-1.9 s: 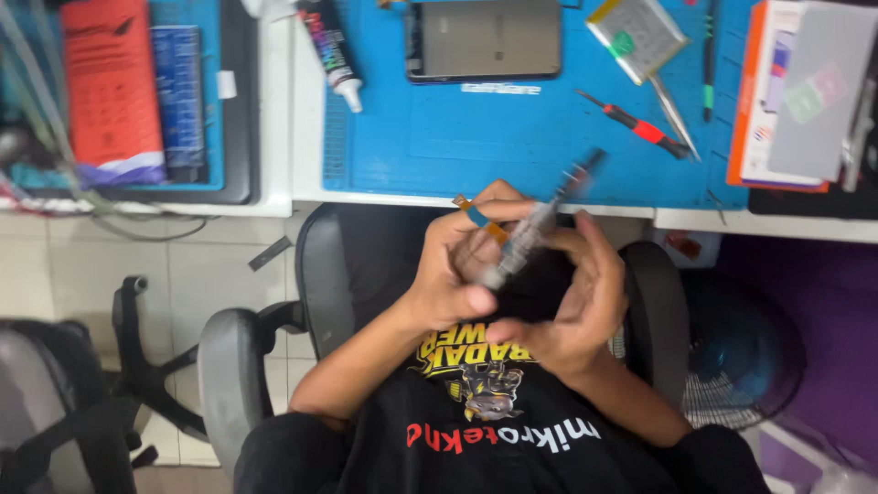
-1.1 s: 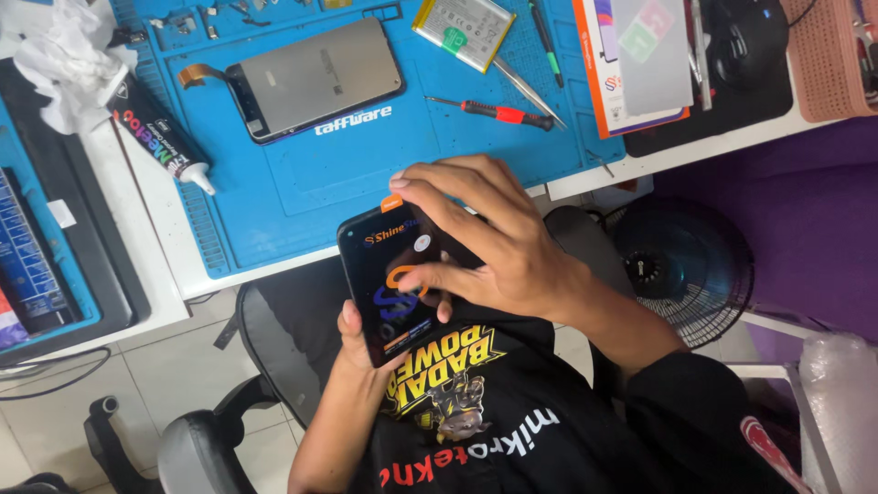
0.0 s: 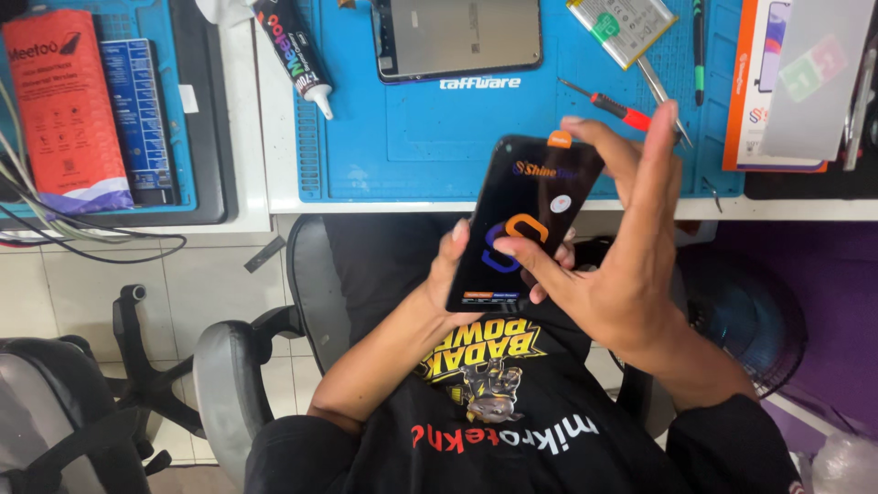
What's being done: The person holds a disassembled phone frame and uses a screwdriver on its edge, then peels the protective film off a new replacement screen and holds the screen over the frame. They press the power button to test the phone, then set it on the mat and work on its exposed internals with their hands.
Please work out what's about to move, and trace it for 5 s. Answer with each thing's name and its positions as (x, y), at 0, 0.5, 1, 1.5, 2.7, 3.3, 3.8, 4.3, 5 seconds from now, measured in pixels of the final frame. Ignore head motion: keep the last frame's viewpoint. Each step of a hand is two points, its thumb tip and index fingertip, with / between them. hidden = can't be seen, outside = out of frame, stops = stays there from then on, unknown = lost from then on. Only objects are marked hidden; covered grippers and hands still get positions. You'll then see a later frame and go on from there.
open phone frame with black replacement screen: (524, 224) (516, 216) (514, 213) (516, 212) (529, 196) (524, 195) (527, 206) (522, 210) (525, 196)
left hand: (453, 228)/(535, 223) (447, 214)/(540, 209) (444, 209)/(527, 208) (446, 203)/(530, 210) (459, 185)/(556, 204) (451, 185)/(546, 208) (454, 200)/(545, 204) (454, 209)/(549, 206) (453, 201)/(551, 197)
right hand: (506, 236)/(645, 116) (497, 237)/(682, 91) (504, 220)/(690, 77) (508, 214)/(685, 80) (514, 203)/(673, 79) (509, 207)/(632, 84) (506, 218)/(631, 93) (501, 234)/(610, 117) (501, 219)/(668, 80)

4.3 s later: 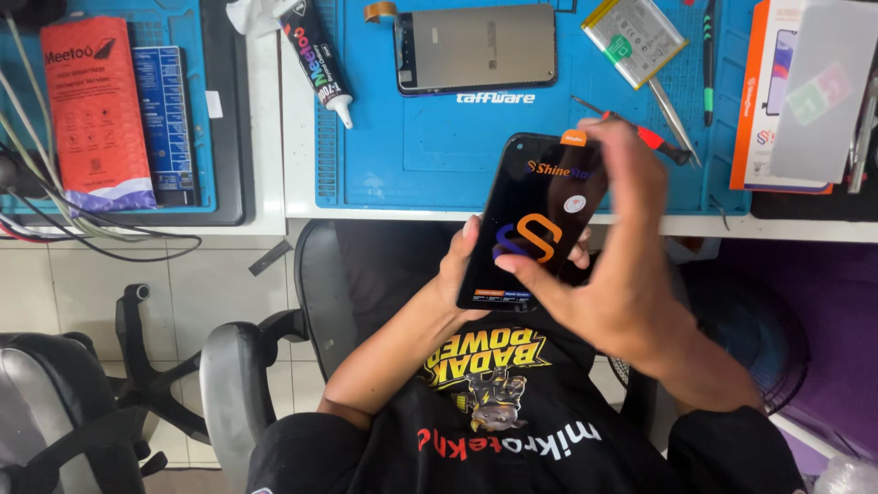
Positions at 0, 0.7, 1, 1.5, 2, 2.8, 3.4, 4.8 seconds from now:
open phone frame with black replacement screen: (532, 222) (536, 209) (538, 216) (530, 202) (536, 221) (545, 178) (575, 159) (551, 118)
left hand: (465, 218)/(558, 219) (464, 211)/(560, 210) (464, 209)/(555, 209) (455, 197)/(554, 194) (459, 230)/(552, 213) (504, 221)/(481, 102) (553, 163)/(560, 147) (483, 177)/(528, 72)
right hand: (512, 245)/(624, 135) (513, 230)/(683, 103) (525, 209)/(696, 83) (512, 223)/(672, 95) (515, 231)/(688, 115) (546, 186)/(592, 162) (579, 167)/(597, 148) (541, 184)/(604, 150)

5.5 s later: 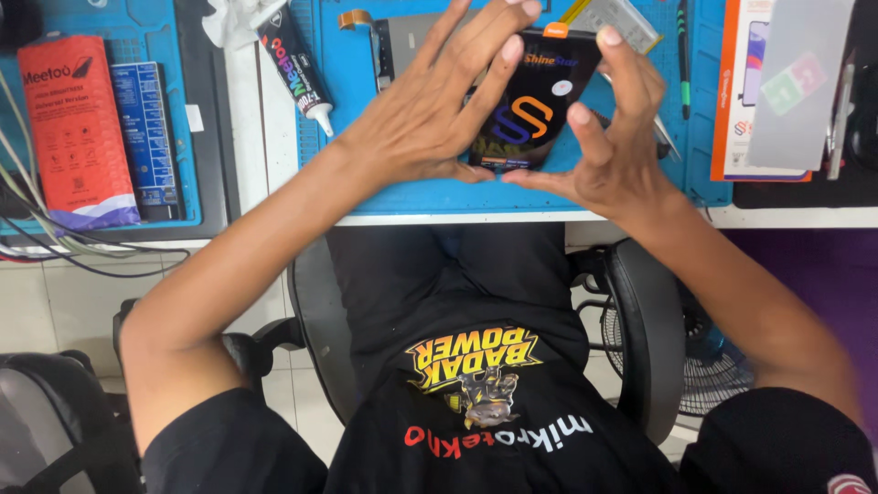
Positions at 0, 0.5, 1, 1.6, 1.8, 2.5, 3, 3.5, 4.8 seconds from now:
open phone frame with black replacement screen: (532, 103) (538, 130) (533, 150) (532, 132) (533, 118) (526, 105) (438, 186) (410, 164) (468, 164)
left hand: (476, 184)/(508, 51) (483, 121)/(533, 77) (501, 126)/(532, 106) (481, 138)/(516, 102) (486, 150)/(501, 79) (512, 150)/outside (465, 215)/(370, 120) (407, 219)/(345, 96) (418, 220)/(408, 122)
right hand: (515, 176)/(578, 120) (578, 133)/(640, 83) (558, 128)/(604, 100) (564, 148)/(616, 130) (541, 164)/(611, 132) (509, 194)/(620, 103) (506, 253)/(631, 148) (472, 235)/(509, 102) (531, 226)/(565, 108)

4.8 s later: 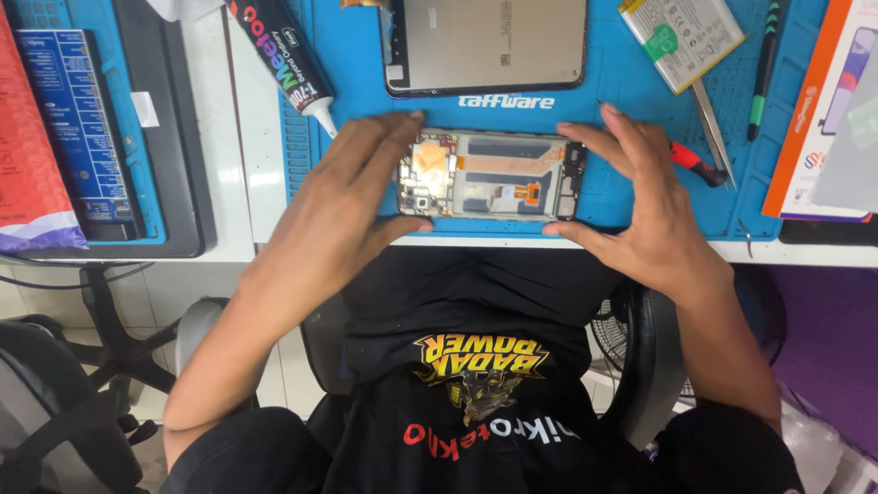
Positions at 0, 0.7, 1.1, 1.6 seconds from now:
left hand: (423, 227)/(419, 115) (432, 226)/(418, 131) (496, 203)/(504, 172) (535, 220)/(534, 161)
right hand: (546, 231)/(608, 113) (503, 217)/(522, 167) (568, 195)/(580, 168) (578, 209)/(583, 175)

